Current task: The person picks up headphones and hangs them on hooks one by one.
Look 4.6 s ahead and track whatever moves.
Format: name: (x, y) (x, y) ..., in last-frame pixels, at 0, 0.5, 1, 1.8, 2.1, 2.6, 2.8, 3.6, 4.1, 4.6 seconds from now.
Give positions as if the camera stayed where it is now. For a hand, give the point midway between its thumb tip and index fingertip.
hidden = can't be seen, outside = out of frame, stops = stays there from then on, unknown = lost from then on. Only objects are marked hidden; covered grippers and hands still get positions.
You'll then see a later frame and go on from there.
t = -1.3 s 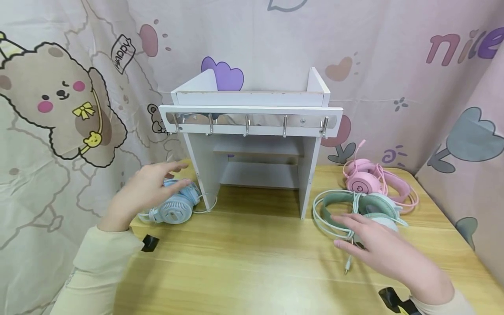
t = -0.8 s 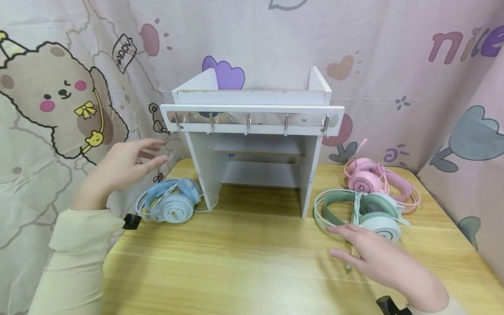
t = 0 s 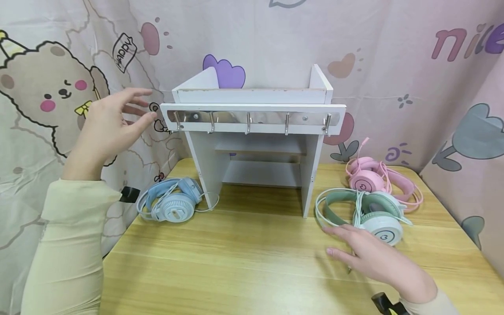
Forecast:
left hand: (146, 102) (163, 93) (174, 94) (177, 97) stops
right hand: (321, 241) (322, 238) (328, 232) (341, 221) (349, 214) (363, 209) (372, 208) (401, 196) (409, 190) (383, 180)

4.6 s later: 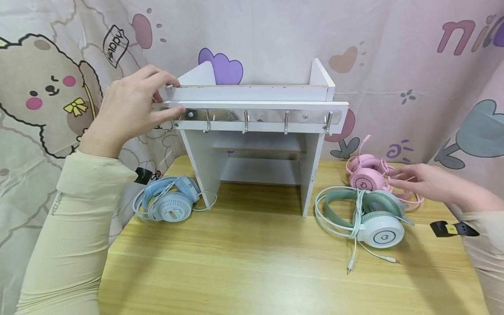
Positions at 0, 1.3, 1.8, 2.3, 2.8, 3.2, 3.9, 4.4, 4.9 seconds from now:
mint green and white headphones: (362, 215) (362, 215) (359, 217) (363, 224) (363, 225) (363, 226) (359, 226) stops
right hand: (386, 180) (330, 188) (329, 194) (328, 201) (326, 200) (326, 201) (321, 201) (320, 195) (325, 190)

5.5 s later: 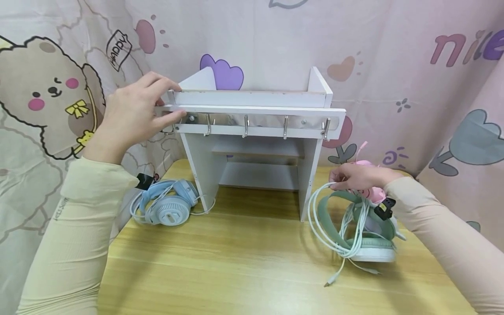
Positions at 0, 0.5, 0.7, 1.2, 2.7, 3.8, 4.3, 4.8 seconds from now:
mint green and white headphones: (354, 224) (354, 222) (353, 222) (352, 222) (342, 213) (340, 210) (338, 211) (332, 212)
right hand: (331, 190) (333, 183) (334, 183) (342, 184) (343, 182) (354, 184) stops

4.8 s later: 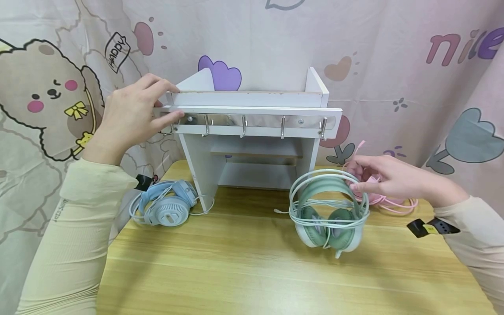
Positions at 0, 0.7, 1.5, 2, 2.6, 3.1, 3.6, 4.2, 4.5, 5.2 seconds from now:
mint green and white headphones: (329, 210) (321, 213) (310, 204) (306, 193) (303, 180) (303, 179) (301, 178) stops
right hand: (351, 185) (344, 186) (342, 177) (342, 166) (340, 153) (336, 150) (333, 152) (329, 153) (330, 153) (335, 154)

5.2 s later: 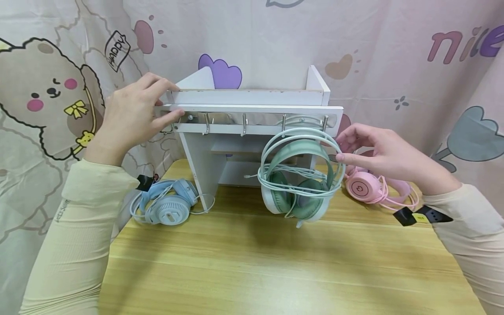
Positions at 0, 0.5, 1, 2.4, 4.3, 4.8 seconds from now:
right hand: (336, 152) (341, 152) (358, 151) unknown

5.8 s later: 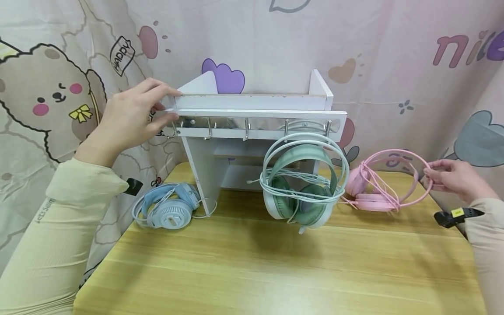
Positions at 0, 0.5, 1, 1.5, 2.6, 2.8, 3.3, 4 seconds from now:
pink headphones: (387, 182) (391, 182) (392, 183) (401, 187) (402, 196) (401, 197) (400, 200) (394, 209)
right hand: (426, 171) (428, 166) (427, 164) (437, 160) (441, 153) (444, 153) (444, 151) (438, 148)

